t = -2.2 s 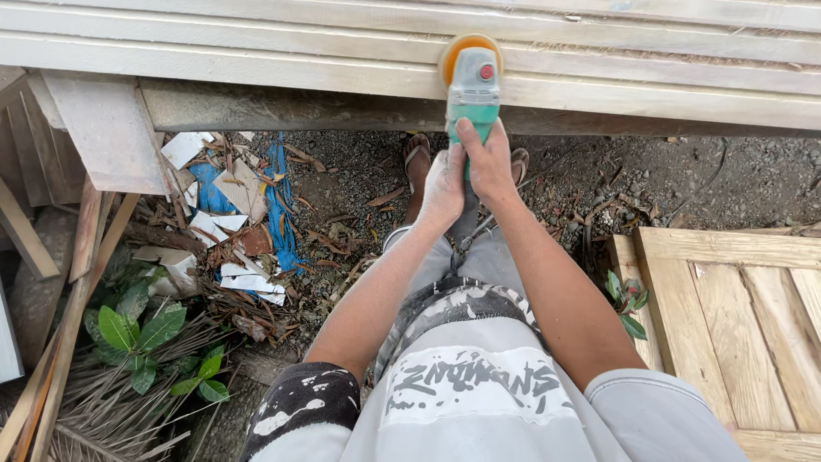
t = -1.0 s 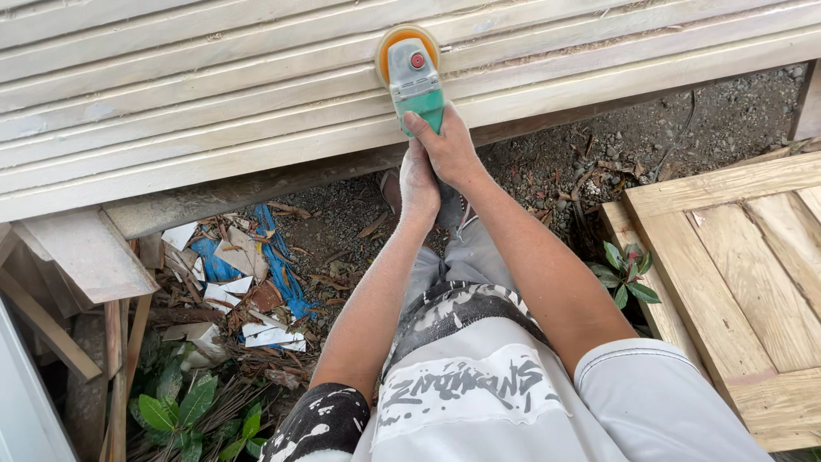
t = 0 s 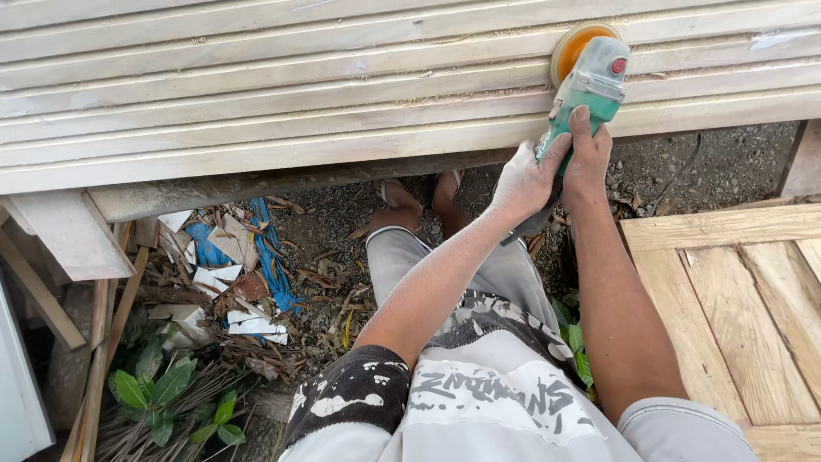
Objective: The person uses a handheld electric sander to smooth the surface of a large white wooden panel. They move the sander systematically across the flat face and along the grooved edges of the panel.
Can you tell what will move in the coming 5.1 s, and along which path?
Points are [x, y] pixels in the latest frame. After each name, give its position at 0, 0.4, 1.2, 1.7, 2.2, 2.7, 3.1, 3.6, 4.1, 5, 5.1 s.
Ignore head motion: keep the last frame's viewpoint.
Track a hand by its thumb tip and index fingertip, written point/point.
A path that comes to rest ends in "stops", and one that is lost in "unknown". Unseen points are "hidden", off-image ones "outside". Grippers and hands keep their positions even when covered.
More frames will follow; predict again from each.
green and gray electric sander with orange disc: [589, 92] [459, 81] [350, 74] [509, 61] [619, 59] [424, 85] [213, 106] [70, 115] [116, 128] [315, 112] [308, 103]
left hand: [563, 138]/[539, 151] [446, 135]/[449, 144] [336, 125]/[378, 130] [486, 112]/[500, 122] [585, 109]/[559, 131] [425, 138]/[424, 140] [229, 156]/[263, 153] [80, 162]/[150, 151] [114, 173]/[185, 159] [318, 162]/[330, 151] [315, 153]/[326, 133]
right hand: [586, 104]/[560, 107] [446, 102]/[442, 104] [330, 99]/[354, 99] [497, 81]/[493, 84] [617, 75]/[590, 82] [402, 104]/[403, 105] [187, 132]/[215, 128] [53, 142]/[109, 133] [96, 152]/[153, 144] [287, 132]/[300, 129] [279, 119]/[292, 120]

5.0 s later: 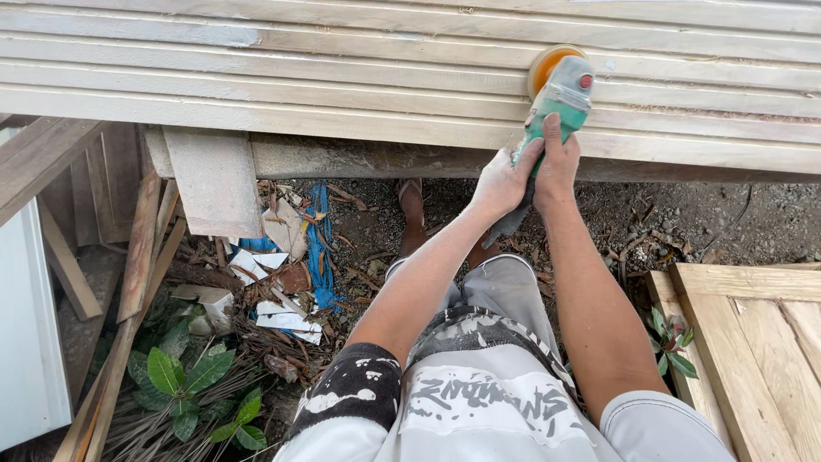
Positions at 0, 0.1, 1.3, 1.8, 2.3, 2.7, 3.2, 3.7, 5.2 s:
green and gray electric sander with orange disc: [562, 104] [562, 94] [407, 60] [492, 69] [635, 89] [592, 136] [349, 143] [239, 140] [524, 162]
left hand: [536, 154]/[532, 146] [535, 144]/[542, 127] [399, 107]/[424, 128] [478, 114]/[487, 143] [609, 144]/[600, 139] [571, 184]/[565, 172] [348, 188]/[365, 188] [238, 182]/[278, 172] [503, 199]/[505, 211]
right hand: [558, 116]/[535, 118] [557, 102]/[534, 108] [396, 79]/[406, 85] [484, 84]/[482, 94] [638, 107]/[607, 114] [591, 147]/[570, 146] [330, 161]/[340, 158] [224, 162]/[261, 155] [518, 179]/[516, 172]

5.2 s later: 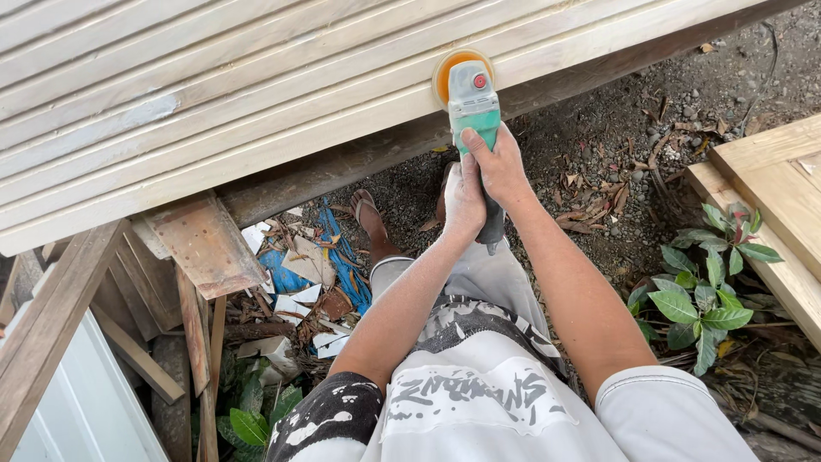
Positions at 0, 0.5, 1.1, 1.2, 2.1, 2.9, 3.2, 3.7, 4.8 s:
green and gray electric sander with orange disc: [472, 112] [480, 107] [334, 152] [348, 151] [557, 69] [206, 159] [145, 200] [270, 141] outside
left hand: [466, 158]/[479, 168] [465, 156]/[473, 170] [339, 198]/[364, 198] [350, 195]/[374, 196] [528, 119]/[526, 141] [233, 202]/[267, 196] [179, 232]/[208, 209] [272, 200]/[300, 178] outside/[794, 189]
right hand: [467, 131]/[470, 125] [472, 125]/[467, 124] [327, 176]/[340, 166] [337, 173]/[350, 164] [551, 89]/[537, 90] [199, 193]/[224, 178] [146, 231]/[171, 205] [249, 189]/[279, 152] outside

